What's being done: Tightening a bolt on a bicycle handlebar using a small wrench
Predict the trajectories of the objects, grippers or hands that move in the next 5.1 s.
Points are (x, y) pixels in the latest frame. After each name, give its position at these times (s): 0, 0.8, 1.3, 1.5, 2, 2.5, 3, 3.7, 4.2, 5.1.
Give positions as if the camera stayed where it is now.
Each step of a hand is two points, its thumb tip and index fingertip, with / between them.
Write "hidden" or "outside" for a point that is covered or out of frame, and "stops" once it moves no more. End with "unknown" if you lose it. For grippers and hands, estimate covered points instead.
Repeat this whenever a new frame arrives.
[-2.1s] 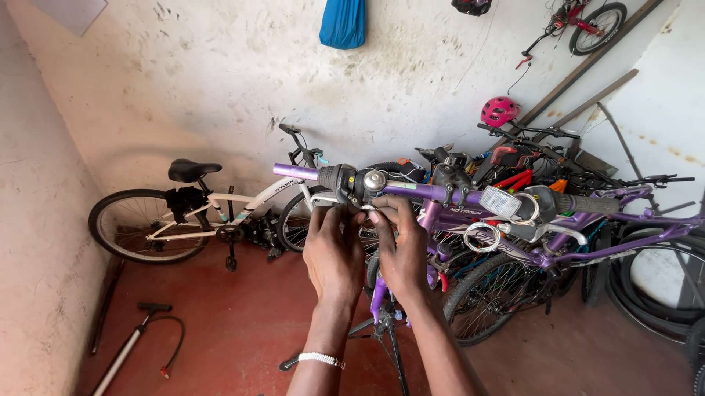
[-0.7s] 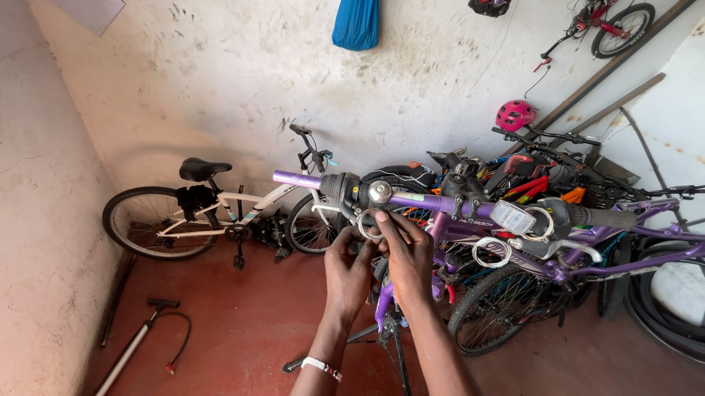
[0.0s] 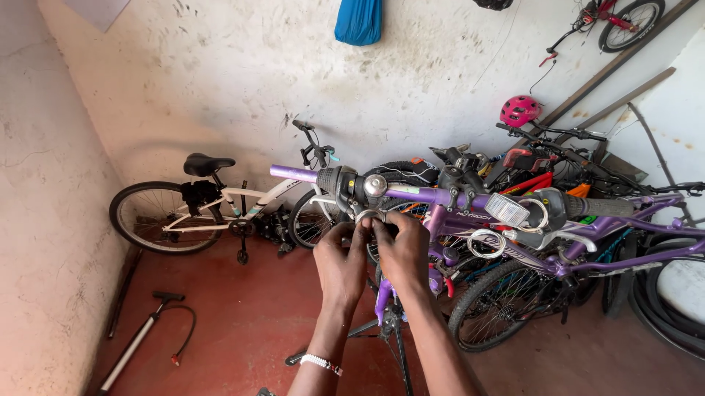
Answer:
folding multi-tool wrench: hidden (360, 289) (348, 282) (352, 282) (337, 284) (342, 281) (340, 287) (342, 285) (354, 292) (344, 294)
coiled silver cable: (367, 219) (368, 216) (371, 214) (374, 214) (372, 218) (368, 220) (369, 226) (364, 236) (367, 226) (367, 230)
left hand: (367, 220)/(369, 236) (363, 223)/(370, 231) (355, 212)/(365, 221) (362, 217)/(367, 223) (359, 223)/(358, 230) (344, 211)/(348, 223) (353, 222)/(348, 223) (359, 227)/(358, 227) (362, 228)/(360, 225) (361, 235)/(352, 229)
right hand: (375, 222)/(375, 227) (371, 213)/(380, 225) (373, 214)/(380, 225) (375, 214)/(376, 228) (374, 218)/(382, 203) (376, 218)/(373, 201) (384, 217)/(377, 217) (374, 220)/(369, 230) (366, 228)/(366, 221) (371, 228)/(365, 226)

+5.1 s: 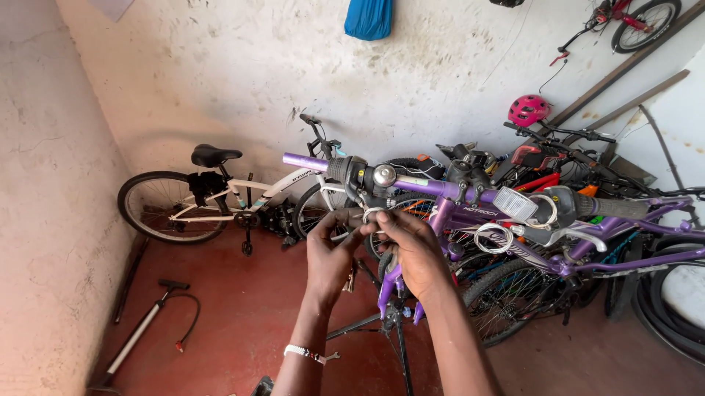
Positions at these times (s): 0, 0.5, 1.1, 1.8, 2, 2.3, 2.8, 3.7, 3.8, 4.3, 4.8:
folding multi-tool wrench: (350, 279) hidden hidden (365, 288) (369, 286) (357, 297) (387, 268) (471, 243) (476, 241) stops
coiled silver cable: (374, 219) (381, 220) (378, 213) (374, 221) (374, 221) (371, 223) (417, 203) stops
purple bicycle handlebar: (458, 192) (458, 192) (458, 192) (458, 192) (458, 192) (458, 192) (458, 192) (467, 180) stops
left hand: (369, 222)/(360, 217) (350, 211)/(342, 204) (365, 219)/(354, 204) (365, 220)/(362, 217) (367, 219)/(367, 213) (351, 208)/(366, 213) (370, 216)/(373, 229) (451, 179)/(474, 170) (456, 182)/(476, 169) (462, 187)/(478, 172) (472, 189)/(478, 170)
right hand: (380, 216)/(373, 214) (382, 206)/(377, 210) (381, 209)/(377, 216) (378, 213)/(375, 218) (382, 215)/(379, 220) (377, 216)/(375, 221) (393, 246)/(376, 251) (484, 228)/(458, 215) (489, 213)/(468, 212) (480, 206)/(469, 207) (482, 207)/(472, 214)

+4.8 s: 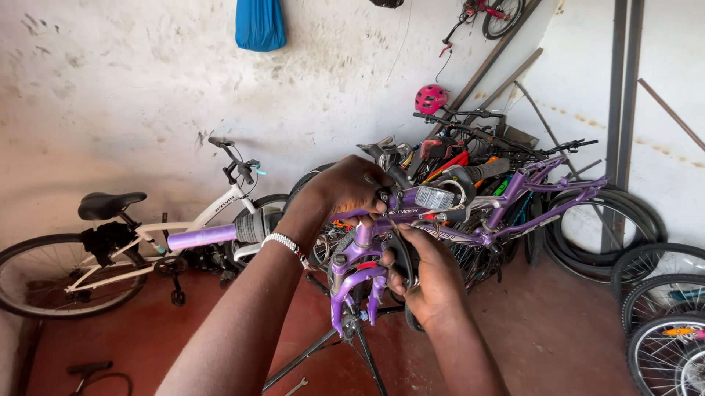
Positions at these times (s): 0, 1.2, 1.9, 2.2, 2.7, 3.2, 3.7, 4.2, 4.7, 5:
folding multi-tool wrench: (402, 259) (407, 258) (408, 258) (408, 267) (460, 275) (441, 274) (438, 300) (419, 298) (421, 284) (442, 245)
purple bicycle handlebar: (381, 204) (386, 204) (385, 206) (383, 204) (396, 208) (396, 208) (396, 208) (396, 208) (396, 208) (391, 204)
left hand: (387, 209)/(389, 187) (386, 205)/(395, 194) (387, 204)/(396, 193) (384, 196)/(395, 190) (439, 282)/(451, 259) (423, 268)/(435, 251) (411, 251)/(421, 247) (402, 240)/(405, 232) (391, 240)/(410, 225) (390, 218)/(388, 194)
right hand: (399, 227)/(392, 235) (397, 222)/(386, 235) (395, 218)/(402, 239) (398, 229)/(393, 243) (454, 263)/(450, 251) (444, 258)/(431, 255) (429, 262)/(422, 258) (425, 265)/(418, 253) (408, 260)/(407, 254) (424, 236)/(422, 229)

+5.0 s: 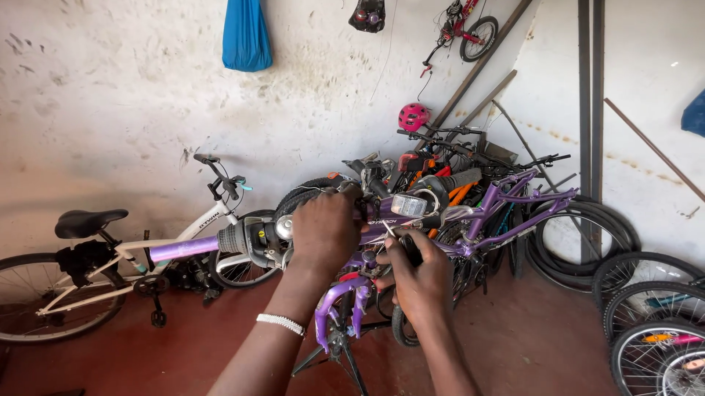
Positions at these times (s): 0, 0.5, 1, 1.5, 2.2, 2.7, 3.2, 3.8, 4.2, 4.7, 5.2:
folding multi-tool wrench: (408, 249) (387, 240) (374, 238) (381, 250) (376, 232) (385, 279) (385, 249) (393, 247) (394, 257) (380, 253) (371, 250)
left hand: (361, 225)/(358, 202) (353, 210)/(360, 195) (354, 218)/(358, 196) (353, 213)/(361, 195) (354, 217)/(364, 201) (368, 215)/(368, 198) (387, 226)/(382, 241) (364, 236)/(380, 237) (385, 241)/(388, 231) (366, 238)/(375, 233) (357, 222)/(362, 246)
right hand: (390, 240)/(390, 234) (376, 240)/(377, 231) (368, 245)/(370, 228) (365, 222)/(358, 228) (362, 236)/(371, 242) (372, 252)/(369, 261) (380, 257)/(389, 235) (391, 261)/(401, 243) (389, 285)/(412, 252) (395, 245)/(386, 273) (376, 281)/(364, 258)

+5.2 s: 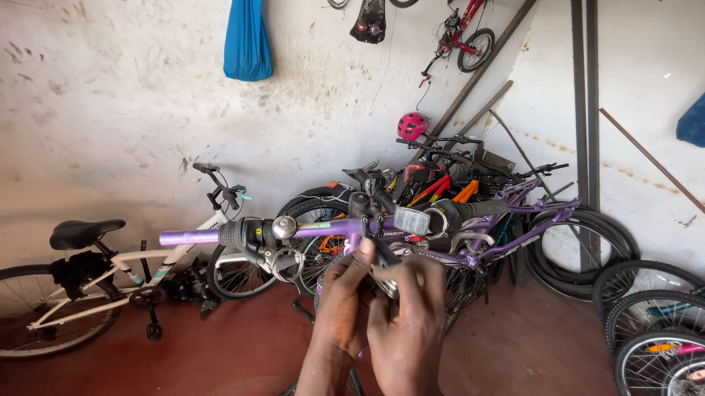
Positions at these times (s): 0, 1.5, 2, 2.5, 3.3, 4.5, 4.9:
folding multi-tool wrench: (384, 270) (401, 278) (427, 236) (432, 235) (420, 237) (434, 250) (416, 236)
purple bicycle handlebar: (363, 227) (362, 226) (378, 224) (386, 218) stops
left hand: (369, 239)/(374, 265) (390, 227)/(393, 216) (405, 210)/(399, 213) (407, 216)/(406, 205) (405, 207)/(408, 212) (411, 211)/(398, 209) (411, 210)/(397, 209)
right hand: (390, 302)/(378, 278) (387, 274)/(386, 270) (415, 258)/(418, 233) (426, 220)/(426, 227) (394, 248)/(411, 236) (409, 228)/(411, 240) (385, 250)/(395, 229)

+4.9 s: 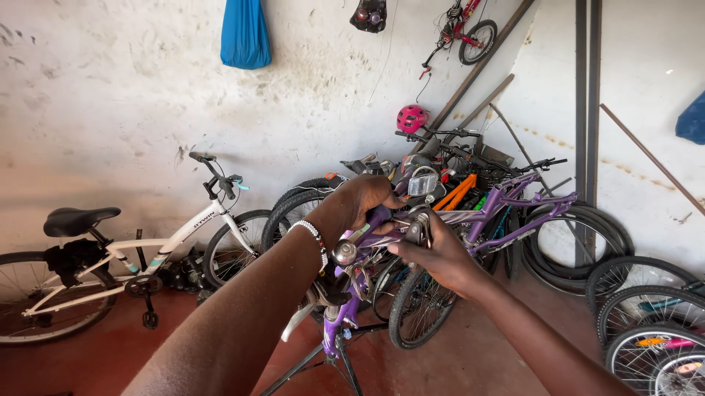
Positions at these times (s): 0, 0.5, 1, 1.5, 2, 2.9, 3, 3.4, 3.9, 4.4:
folding multi-tool wrench: (418, 230) (422, 228) (435, 205) (438, 225) (446, 211) (432, 208) (432, 208) (431, 209) (433, 205) (445, 196)
left hand: (412, 203)/(398, 203) (411, 204)/(395, 202) (413, 199)/(397, 197) (409, 200)/(396, 201) (411, 193)/(399, 187) (411, 191)/(400, 186) (411, 191)/(400, 186) (411, 187)/(395, 186) (419, 190)/(402, 185) (409, 192)/(399, 185)
right hand: (386, 244)/(396, 223) (432, 236)/(433, 228) (406, 211)/(446, 176) (417, 224)/(435, 213) (432, 195)/(440, 207) (434, 181)/(431, 209) (434, 181)/(429, 210) (434, 179)/(430, 208) (440, 175)/(431, 215) (428, 183)/(442, 194)

